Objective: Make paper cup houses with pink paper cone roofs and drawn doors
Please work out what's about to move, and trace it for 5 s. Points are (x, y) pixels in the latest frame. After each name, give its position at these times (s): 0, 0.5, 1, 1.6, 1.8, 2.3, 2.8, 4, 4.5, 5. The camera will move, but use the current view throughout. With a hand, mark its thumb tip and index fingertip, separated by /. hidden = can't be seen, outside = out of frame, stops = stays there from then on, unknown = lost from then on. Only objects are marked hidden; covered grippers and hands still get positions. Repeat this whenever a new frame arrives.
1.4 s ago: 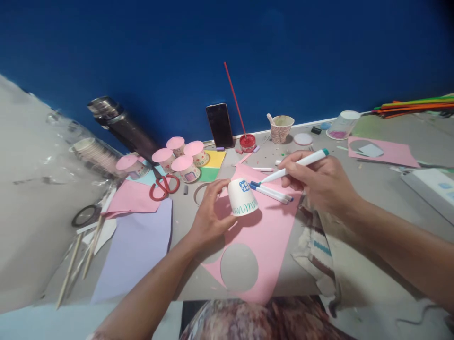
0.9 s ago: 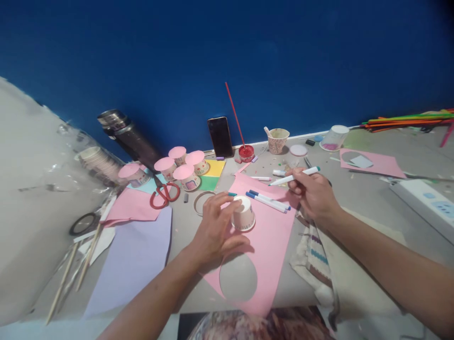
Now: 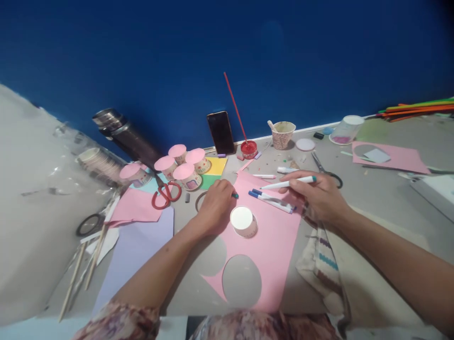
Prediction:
white paper cup with drawings: (243, 222) (243, 222) (243, 222) (243, 222) (245, 223) (245, 210) (235, 208) (238, 211) (238, 213) (239, 216)
white marker with teal end: (289, 182) (275, 190) (270, 191) (281, 170) (272, 184) (268, 192) stops
teal marker cap: (236, 195) (241, 194) (246, 193) (262, 165) (256, 181) (254, 187) stops
long red paintbrush: (236, 109) (236, 109) (236, 109) (236, 109) (236, 109) (236, 109) (236, 109) (264, 117) (274, 117) (273, 111)
left hand: (231, 197)/(235, 198) (239, 197)/(243, 196) (243, 196)/(246, 195) (219, 194)/(226, 189) (238, 243)/(247, 228) (235, 220)/(241, 193) (223, 219)/(229, 190) (220, 221)/(232, 193) stops
right hand: (286, 181)/(282, 182) (275, 192)/(268, 191) (266, 192)/(258, 191) (288, 168)/(279, 170) (276, 186)/(266, 183) (276, 194)/(272, 194) (305, 162)/(299, 165) (255, 128)/(252, 136) (260, 128)/(258, 140) (259, 123)/(260, 135)

